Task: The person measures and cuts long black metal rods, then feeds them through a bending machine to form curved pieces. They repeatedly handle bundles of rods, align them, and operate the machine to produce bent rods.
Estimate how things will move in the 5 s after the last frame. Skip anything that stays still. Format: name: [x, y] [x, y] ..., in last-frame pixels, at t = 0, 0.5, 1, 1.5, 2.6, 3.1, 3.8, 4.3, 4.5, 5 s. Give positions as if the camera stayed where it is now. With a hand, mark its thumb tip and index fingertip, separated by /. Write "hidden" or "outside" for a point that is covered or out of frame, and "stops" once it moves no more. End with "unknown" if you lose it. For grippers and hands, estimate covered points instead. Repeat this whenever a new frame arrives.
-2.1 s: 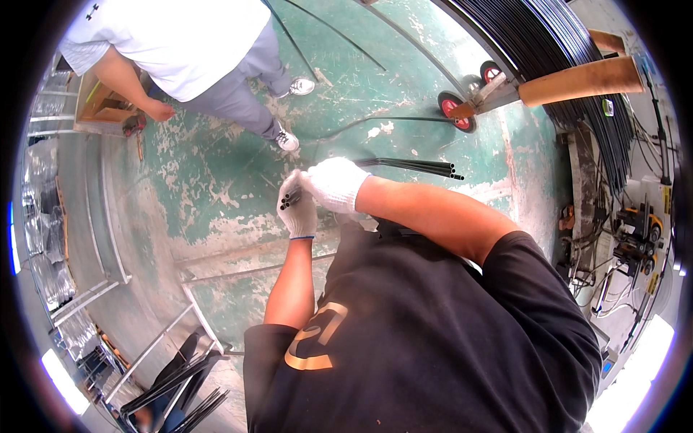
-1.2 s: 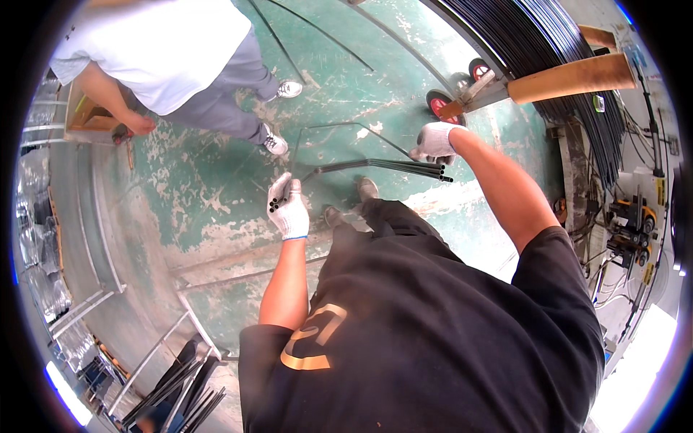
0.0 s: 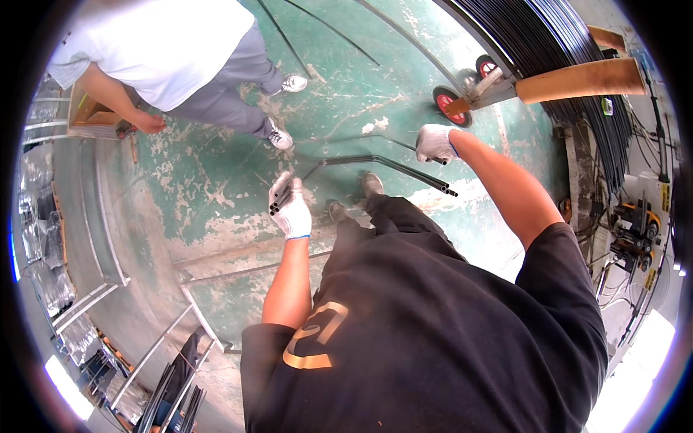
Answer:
bundle of bent black metal rods: [352, 160] [353, 159] [352, 158] [351, 158] [360, 158] [357, 158] [367, 179] [364, 171] [361, 176] [282, 198]
left hand: [297, 179]/[286, 174] [295, 173]/[286, 168] [293, 171]/[284, 167] [292, 172]/[283, 167] [289, 169]/[282, 165] [292, 172]/[282, 166] [301, 166]/[292, 159] [291, 164]/[283, 160] [277, 168]/[269, 165] [205, 219]/[201, 218]
right hand: [427, 158]/[432, 159] [428, 164]/[434, 162] [427, 162]/[432, 163] [425, 163]/[431, 164] [411, 171]/[431, 151] [422, 164]/[427, 152] [427, 146]/[428, 139] [414, 122]/[414, 117] [400, 113]/[399, 110] [268, 112]/[271, 108]

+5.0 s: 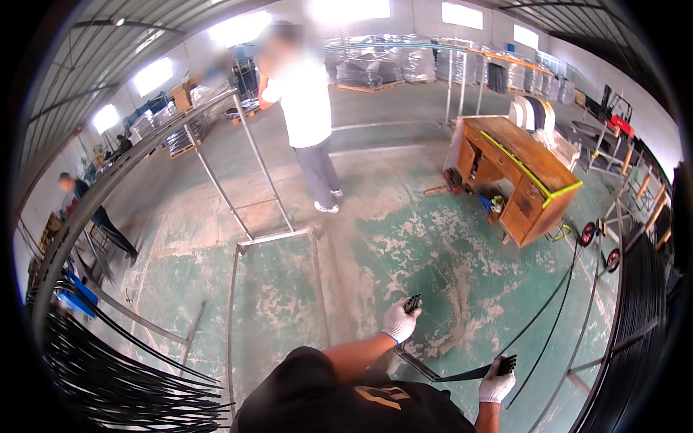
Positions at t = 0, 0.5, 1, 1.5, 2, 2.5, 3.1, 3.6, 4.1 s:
bundle of bent black metal rods: [433, 377] [420, 301] [421, 269] [411, 265] [388, 272] [409, 256] stops
left hand: [419, 310]/[418, 304] [383, 251]/[382, 248] [371, 233]/[366, 231] [368, 249]/[365, 247] [371, 243]/[367, 242] [371, 238]/[368, 238] [373, 234]/[372, 234] stops
right hand: [499, 360]/[500, 360] [472, 272]/[473, 274] [446, 237]/[448, 231] [444, 239]/[445, 241] [442, 228]/[444, 229] [443, 233]/[445, 236] [446, 236]/[447, 240] stops

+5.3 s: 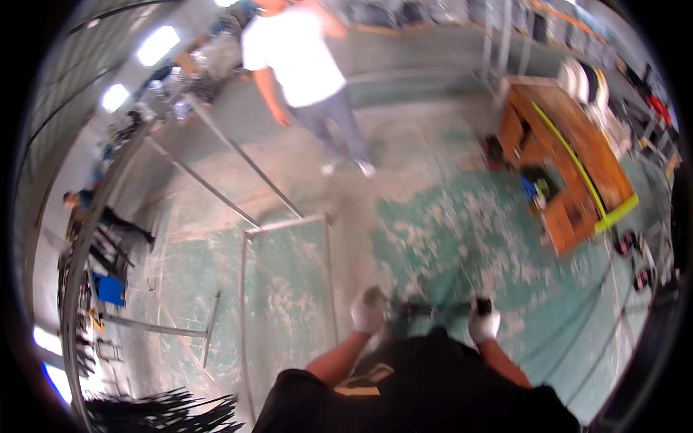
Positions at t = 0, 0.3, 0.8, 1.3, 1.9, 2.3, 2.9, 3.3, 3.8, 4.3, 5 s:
bundle of bent black metal rods: [420, 310] [428, 305] [430, 302] [427, 303] [424, 301] [437, 290] [432, 311] [445, 306] [438, 308] [439, 307] [445, 311]
left hand: [376, 296]/[376, 289] [380, 290]/[379, 287] [379, 288]/[377, 283] [371, 284]/[370, 280] [368, 291]/[366, 287] [377, 282]/[376, 281] [382, 271]/[379, 269] [407, 279]/[405, 276] [413, 278]/[412, 274] [412, 278]/[412, 273] [406, 272]/[406, 265]
right hand: [474, 303]/[476, 300] [476, 303]/[478, 302] [476, 302]/[478, 301] [471, 306]/[475, 301] [469, 305]/[473, 299] [483, 303]/[485, 299] [474, 299]/[480, 295] [489, 319]/[493, 317] [495, 318]/[496, 317] stops

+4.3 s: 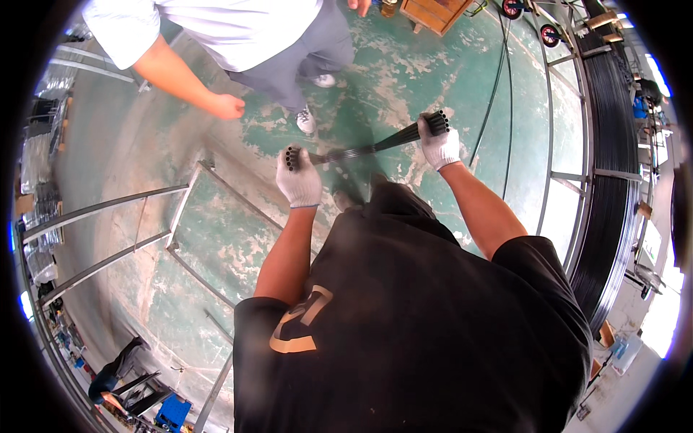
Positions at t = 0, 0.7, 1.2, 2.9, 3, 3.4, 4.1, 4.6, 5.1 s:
bundle of bent black metal rods: [355, 153] [365, 152] [362, 153] [366, 155] [366, 155] [366, 154] [361, 151] [333, 156] [367, 183]
left hand: [303, 150]/[298, 146] [293, 150]/[286, 145] [294, 148]/[288, 143] [303, 155]/[285, 146] [304, 158]/[287, 148] [309, 181]/[299, 168] [297, 143]/[295, 147] [279, 162]/[277, 163] [323, 192]/[322, 198]
right hand: [421, 122]/[421, 119] [418, 120]/[419, 118] [416, 121]/[419, 118] [417, 136]/[431, 113] [420, 138]/[433, 113] [431, 168]/[446, 132] [461, 206]/[465, 199] [382, 152]/[389, 149] [359, 178]/[365, 177]

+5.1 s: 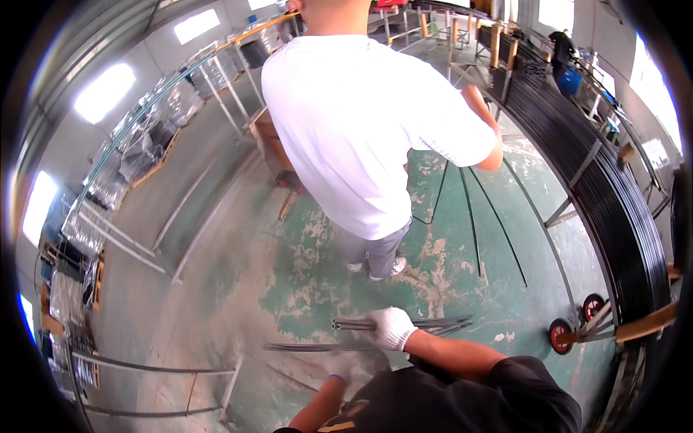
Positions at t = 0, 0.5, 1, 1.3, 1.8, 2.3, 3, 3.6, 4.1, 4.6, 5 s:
bundle of bent black metal rods: [379, 333] [385, 358] [417, 360] [417, 360] [364, 369] [364, 369] [358, 368] [367, 369] [366, 367] [431, 382] [510, 387]
left hand: [351, 352]/[352, 357] [447, 359]/[447, 359] [453, 365]/[454, 370] [418, 345]/[422, 355] [357, 351]/[360, 359] [358, 359]/[358, 364] [360, 354]/[361, 358] [365, 352]/[368, 357] [363, 357]/[365, 360] [372, 350]/[379, 356] [438, 362]/[426, 349]
right hand: [363, 330]/[369, 328] [373, 360]/[387, 341] [482, 390]/[489, 378] [496, 392]/[501, 391] [472, 385]/[475, 384] stops

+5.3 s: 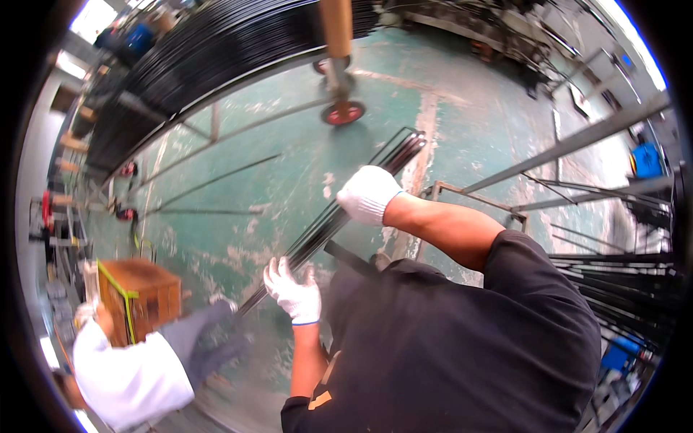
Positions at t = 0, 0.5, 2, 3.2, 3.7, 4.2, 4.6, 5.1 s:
bundle of bent black metal rods: [336, 216] [428, 72] [601, 97] [648, 127] [656, 133] hidden hidden hidden
left hand: [310, 271]/[285, 258] [360, 139]/[353, 144] [564, 104]/[565, 105] [584, 95]/[583, 95] [587, 98]/[585, 97] [564, 94]/[560, 94] [520, 94]/[515, 95] [495, 110]/[490, 114]
right hand: [356, 203]/[359, 201] [414, 76]/[411, 61] [624, 68]/[618, 70] [650, 140]/[649, 143] [651, 137]/[652, 139] unknown

